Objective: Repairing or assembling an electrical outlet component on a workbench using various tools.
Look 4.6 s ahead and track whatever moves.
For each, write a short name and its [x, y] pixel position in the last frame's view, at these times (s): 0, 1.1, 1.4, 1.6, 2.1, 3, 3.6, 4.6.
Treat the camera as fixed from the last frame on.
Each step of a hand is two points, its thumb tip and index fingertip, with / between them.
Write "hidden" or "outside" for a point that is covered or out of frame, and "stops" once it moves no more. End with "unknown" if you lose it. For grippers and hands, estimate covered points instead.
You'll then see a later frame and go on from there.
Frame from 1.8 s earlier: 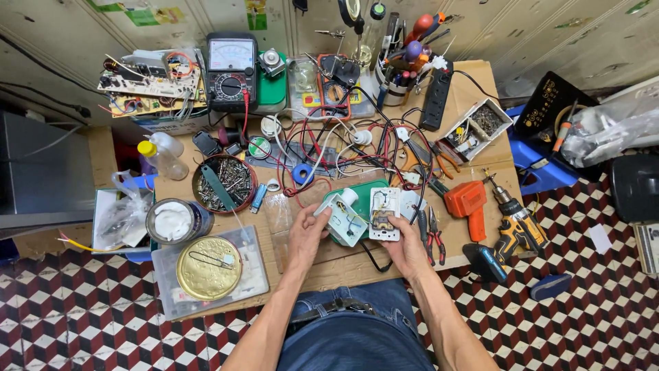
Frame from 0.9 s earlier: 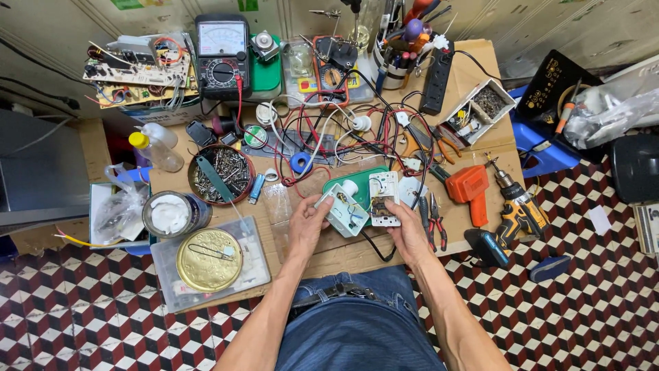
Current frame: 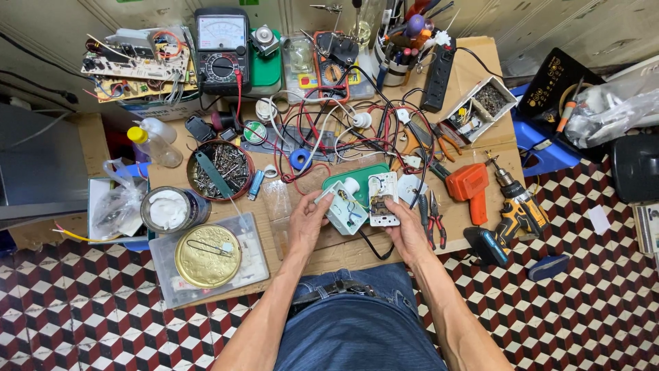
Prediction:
white outlet faceplate with red switch: [384, 199] [381, 198] [377, 198] [374, 196] [361, 199] [354, 201] [341, 205] [342, 207]
left hand: [329, 198]/[323, 193] [330, 196]/[324, 192] [332, 197]/[325, 192] [331, 198]/[325, 193] [330, 197]/[326, 193] [321, 196]/[324, 192] [314, 194]/[324, 193] [321, 197]/[324, 193]
right hand: [389, 202]/[381, 197] [386, 204]/[384, 188] [384, 205]/[383, 190] [377, 203]/[378, 185] [368, 206]/[368, 189] [363, 210]/[371, 190] [337, 225]/[358, 189] [342, 235]/[365, 195]

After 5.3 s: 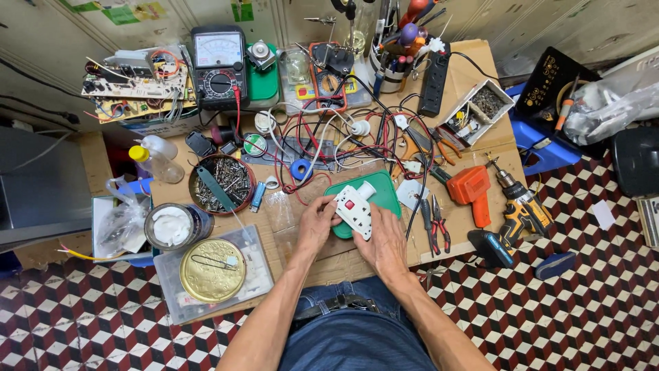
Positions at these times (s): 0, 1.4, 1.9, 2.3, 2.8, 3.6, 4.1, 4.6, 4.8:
white outlet back box with knob: [355, 207] [357, 198] stops
left hand: [334, 202]/[336, 197] [297, 230]/[296, 228] [315, 218]/[312, 218] [337, 192]/[338, 184] [354, 194]/[356, 178] [354, 199]/[342, 184] [354, 198]/[351, 180] [358, 198]/[349, 178] [349, 195]/[348, 184]

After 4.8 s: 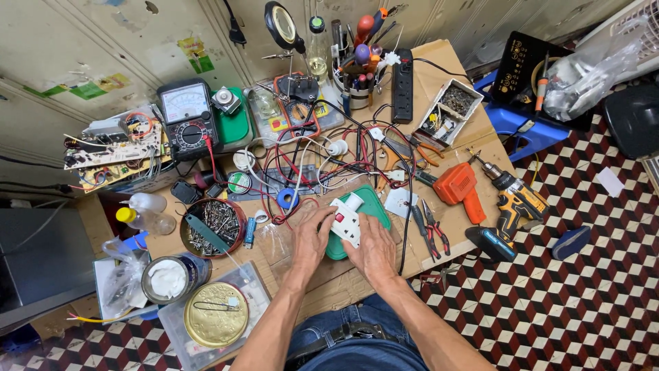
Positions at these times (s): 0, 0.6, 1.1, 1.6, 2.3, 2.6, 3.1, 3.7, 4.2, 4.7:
right hand: [345, 244]/[362, 212] [346, 245]/[363, 212] [345, 243]/[363, 211] [344, 244]/[363, 212] [344, 243]/[362, 212] [359, 262]/[366, 242] [327, 276]/[329, 273] [307, 273]/[310, 250] [320, 271]/[315, 250] [312, 281]/[310, 278]

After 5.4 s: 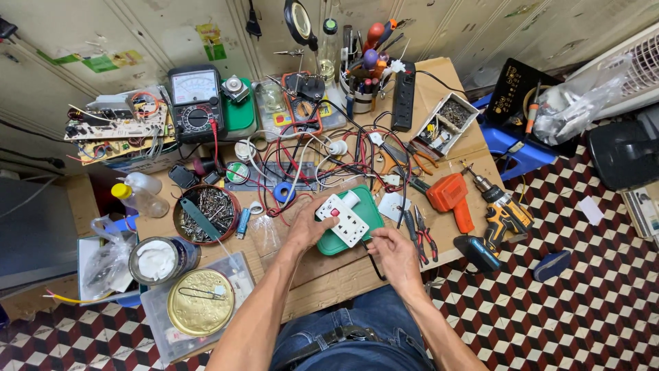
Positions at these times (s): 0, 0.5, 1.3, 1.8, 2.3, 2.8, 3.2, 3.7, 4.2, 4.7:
right hand: [376, 239]/[372, 234] [362, 236]/[359, 219] [355, 234]/[360, 236] [351, 246]/[358, 225] [346, 250]/[365, 215] [346, 247]/[363, 215] [343, 248]/[359, 218] [356, 235]/[359, 231] [362, 236]/[363, 228] [364, 237]/[366, 231]

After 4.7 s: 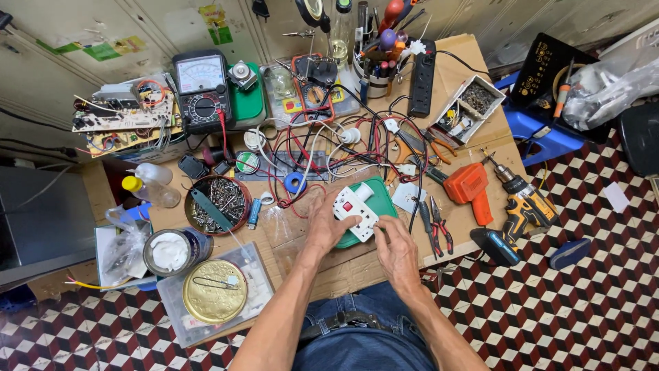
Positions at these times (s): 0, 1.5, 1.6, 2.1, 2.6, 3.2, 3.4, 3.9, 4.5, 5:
right hand: [378, 230]/[380, 224] [379, 229]/[381, 223] [378, 229]/[380, 223] [372, 231]/[375, 226] [373, 232]/[375, 222] [373, 231]/[376, 223] [372, 233]/[376, 217] [373, 229]/[375, 221] [379, 230]/[391, 210] [497, 221]/[500, 226]

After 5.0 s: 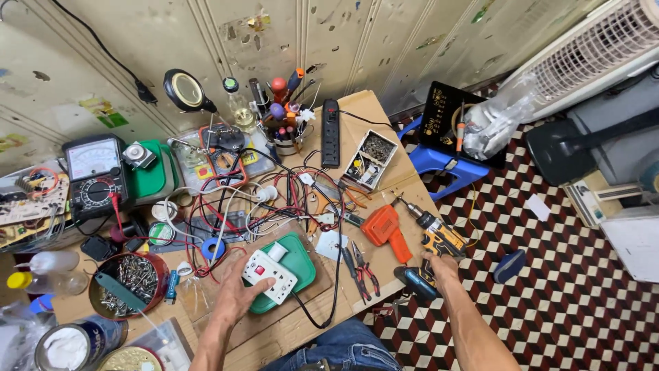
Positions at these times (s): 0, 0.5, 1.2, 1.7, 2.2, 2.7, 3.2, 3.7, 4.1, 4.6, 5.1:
yellow and black cordless drill: [438, 245] [455, 237] [390, 272] [326, 287] [321, 287] [319, 285] [313, 283] [274, 285] [254, 284] [261, 279] [256, 285]
left hand: [272, 283]/[251, 255] [271, 283]/[247, 256] [277, 290]/[257, 263] stops
right hand: [421, 252]/[426, 256] [438, 245]/[451, 243] [377, 282]/[373, 250] [324, 310]/[323, 296] [320, 310]/[321, 297] [319, 307]/[320, 301] [313, 307]/[310, 290] [278, 309]/[276, 285] [262, 305]/[256, 283] [265, 301]/[270, 281] [265, 302]/[274, 284]

